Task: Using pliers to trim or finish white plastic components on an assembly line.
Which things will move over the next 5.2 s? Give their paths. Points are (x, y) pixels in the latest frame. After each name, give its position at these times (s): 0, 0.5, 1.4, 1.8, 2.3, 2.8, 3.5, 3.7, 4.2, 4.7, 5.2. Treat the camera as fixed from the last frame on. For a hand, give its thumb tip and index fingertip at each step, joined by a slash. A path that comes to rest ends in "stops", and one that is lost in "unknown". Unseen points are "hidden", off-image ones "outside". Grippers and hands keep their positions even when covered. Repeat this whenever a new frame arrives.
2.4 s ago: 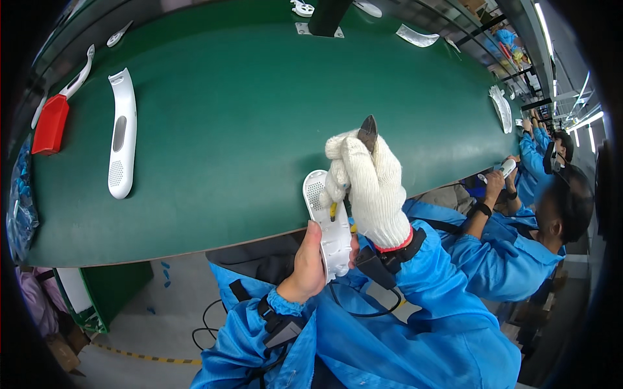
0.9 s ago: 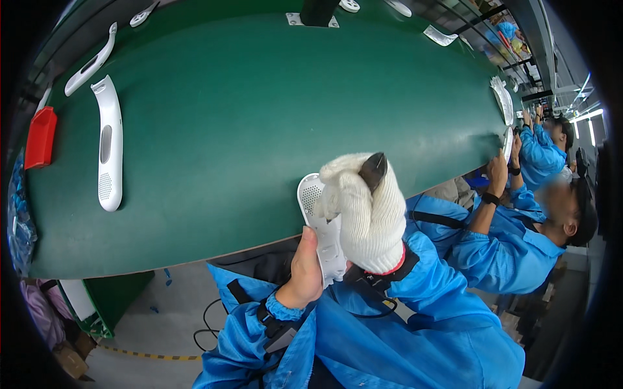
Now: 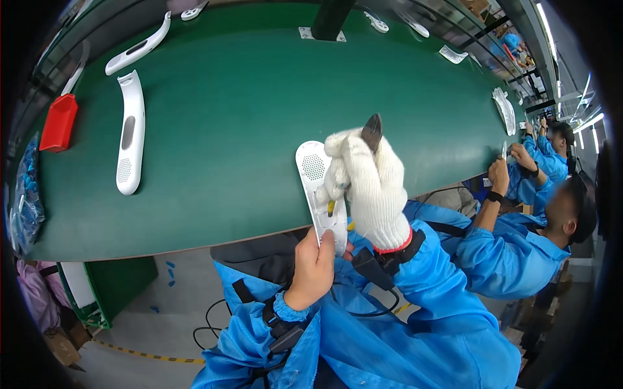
yellow-handled cutting pliers: (360, 165) (355, 181) (357, 184) (357, 174) (353, 172) (357, 194) (390, 95) (387, 94) (385, 94) (384, 81) (371, 19)
curved white plastic shell: (322, 197) (321, 196) (321, 194) (326, 194) (325, 190) (331, 189) (485, 35) outside outside outside outside
curved white plastic shell: (139, 49) (139, 49) (139, 49) (139, 49) (139, 49) (139, 49) (139, 49) (139, 49) (139, 49) (139, 49) (320, 8)
left hand: (328, 231)/(341, 228) (332, 232)/(341, 228) (328, 229)/(338, 228) (328, 228)/(341, 226) (328, 229)/(341, 230) (329, 231)/(340, 227) (256, 185)/(255, 168) (177, 53)/(185, 35) (180, 32)/(189, 18) (247, 83)/(249, 60) (248, 82)/(251, 61)
right hand: (354, 138)/(336, 144) (346, 156)/(332, 161) (349, 156)/(336, 159) (349, 150)/(333, 160) (345, 149)/(333, 155) (348, 165)/(335, 171) (390, 69)/(379, 73) (388, 70)/(377, 73) (385, 70)/(374, 74) (377, 56)/(371, 62) (361, 7)/(358, 11)

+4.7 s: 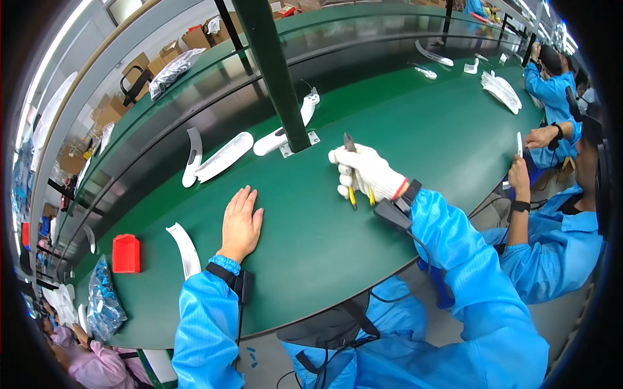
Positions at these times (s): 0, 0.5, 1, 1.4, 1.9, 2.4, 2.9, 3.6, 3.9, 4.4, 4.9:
yellow-handled cutting pliers: (355, 170) (330, 108) (333, 103) (329, 106) (384, 106) (384, 210) (347, 259) (356, 235) (349, 237) (306, 266) (307, 262)
curved white plastic shell: (279, 136) (282, 134) (286, 134) (285, 134) (337, 118) (329, 186) (310, 219) (320, 312) stops
left hand: (260, 212)/(254, 193) (259, 211)/(256, 194) (258, 210)/(257, 193) (258, 211)/(255, 193) (259, 209)/(256, 193) (316, 209)/(313, 197) (308, 211)/(317, 205) (318, 306)/(362, 297) (320, 303)/(365, 299) (323, 304)/(360, 295) (326, 304)/(359, 294)
right hand: (339, 153)/(339, 159) (317, 104)/(318, 107) (317, 101)/(319, 102) (315, 104)/(317, 106) (370, 106)/(375, 98) (374, 198)/(367, 181) (332, 258)/(322, 246) (352, 217)/(334, 219) (345, 220)/(327, 221) (293, 255)/(289, 262) (294, 250)/(291, 259)

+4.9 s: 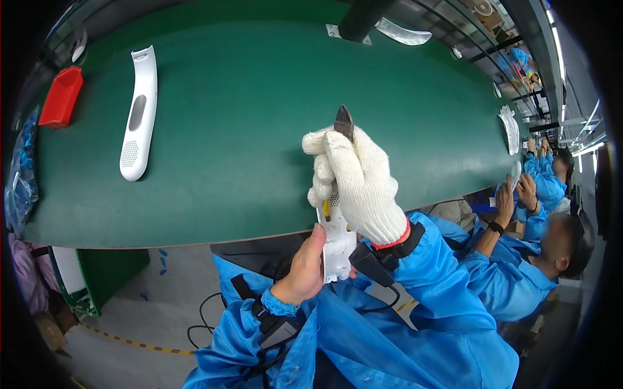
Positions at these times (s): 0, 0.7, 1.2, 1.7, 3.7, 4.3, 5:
yellow-handled cutting pliers: (339, 159) (342, 160) (364, 156) (362, 166) (375, 148) (358, 176) (361, 172)
curved white plastic shell: (335, 233) (335, 233) (337, 221) (336, 224) (327, 202) (324, 190) (326, 191)
left hand: (314, 223)/(347, 223) (317, 225)/(346, 219) (318, 220)/(356, 218) (317, 225)/(349, 220) (332, 250)/(340, 236) (332, 232)/(342, 233) (332, 232)/(341, 233)
right hand: (332, 133)/(312, 145) (334, 135)/(316, 148) (363, 128)/(341, 139) (358, 141)/(339, 150) (375, 119)/(351, 126) (354, 149)/(334, 155) (359, 150)/(341, 153)

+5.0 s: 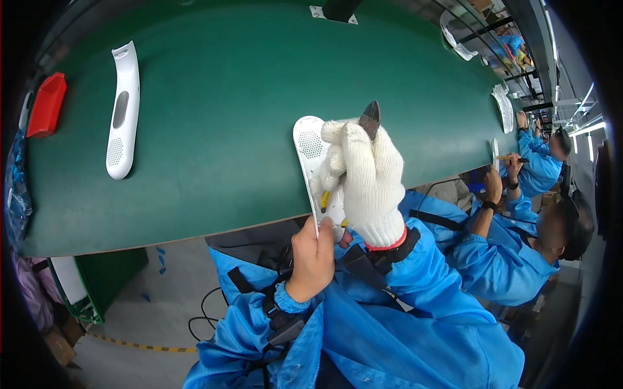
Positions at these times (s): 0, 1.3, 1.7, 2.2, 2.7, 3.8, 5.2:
yellow-handled cutting pliers: (354, 156) (360, 155) (360, 158) (360, 163) (359, 156) (367, 151) (393, 77)
curved white plastic shell: (319, 177) (321, 178) (320, 178) (318, 180) (319, 179) (323, 177) outside
left hand: (327, 220)/(337, 220) (326, 221)/(338, 221) (326, 221)/(338, 222) (324, 220)/(337, 220) (322, 219)/(337, 224) (325, 220)/(340, 225) (221, 20)/(219, 19)
right hand: (351, 132)/(333, 136) (360, 129)/(338, 133) (361, 130)/(337, 138) (357, 138)/(337, 141) (355, 130)/(333, 139) (364, 126)/(342, 133) (387, 71)/(372, 65)

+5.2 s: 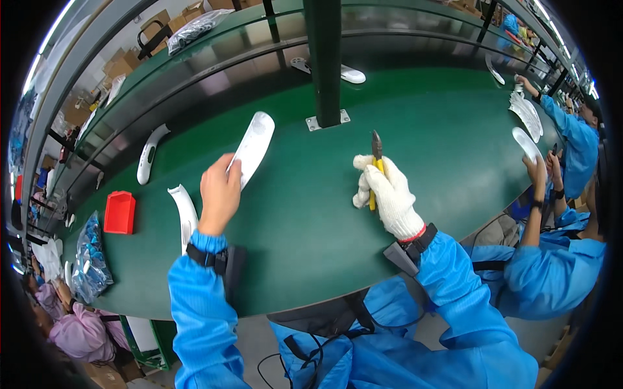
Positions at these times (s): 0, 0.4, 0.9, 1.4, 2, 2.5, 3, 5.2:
yellow-handled cutting pliers: (377, 168) (382, 169) (381, 152) (402, 67) (404, 65) (436, 118) (415, 171) (336, 254)
curved white plastic shell: (250, 151) (267, 112) (383, 143) stops
curved white plastic shell: (341, 72) (341, 72) (341, 72) (369, 61) (381, 52) (423, 95) (375, 250) (313, 295)
left hand: (236, 163)/(235, 160) (227, 133)/(230, 117) (260, 173)/(258, 160) (264, 176)/(262, 161) (261, 177)/(260, 162) (258, 172)/(257, 162) (278, 224)/(284, 210) (331, 297)/(368, 297)
right hand: (368, 167)/(358, 164) (368, 168)/(359, 164) (371, 147)/(364, 147) (387, 71)/(403, 67) (392, 70)/(402, 69) (427, 115)/(426, 114) (404, 188)/(396, 178) (326, 244)/(320, 252)

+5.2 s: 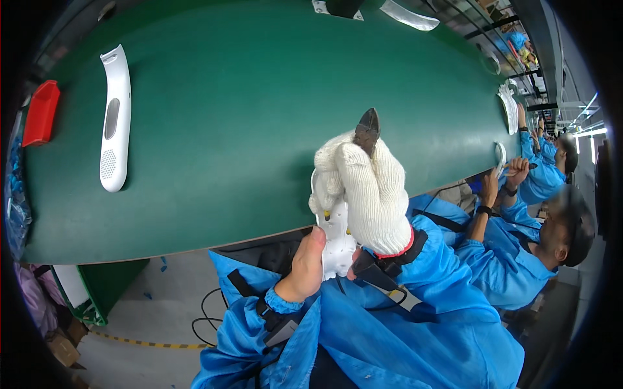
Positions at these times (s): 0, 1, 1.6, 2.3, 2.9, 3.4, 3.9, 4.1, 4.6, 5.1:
yellow-handled cutting pliers: (354, 163) (364, 155) (373, 163) (372, 146) (371, 183) (368, 182) (366, 194) (376, 172) (375, 176) (371, 196)
curved white plastic shell: (333, 226) (335, 216) (334, 215) (333, 215) (322, 185) (323, 182) (321, 185) stops
left hand: (313, 224)/(352, 229) (313, 216)/(354, 218) (318, 222)/(353, 215) (335, 260)/(347, 240) (331, 226)/(341, 218) (329, 226)/(336, 214) (329, 227)/(339, 219) (329, 226)/(343, 225) stops
right hand: (345, 146)/(324, 157) (359, 132)/(339, 140) (367, 142)/(350, 148) (366, 122)/(348, 125) (367, 160)/(350, 162) (366, 153)/(347, 155) (363, 169)/(341, 172) (370, 153)/(347, 160) (371, 158)/(348, 163) (368, 171)/(347, 169)

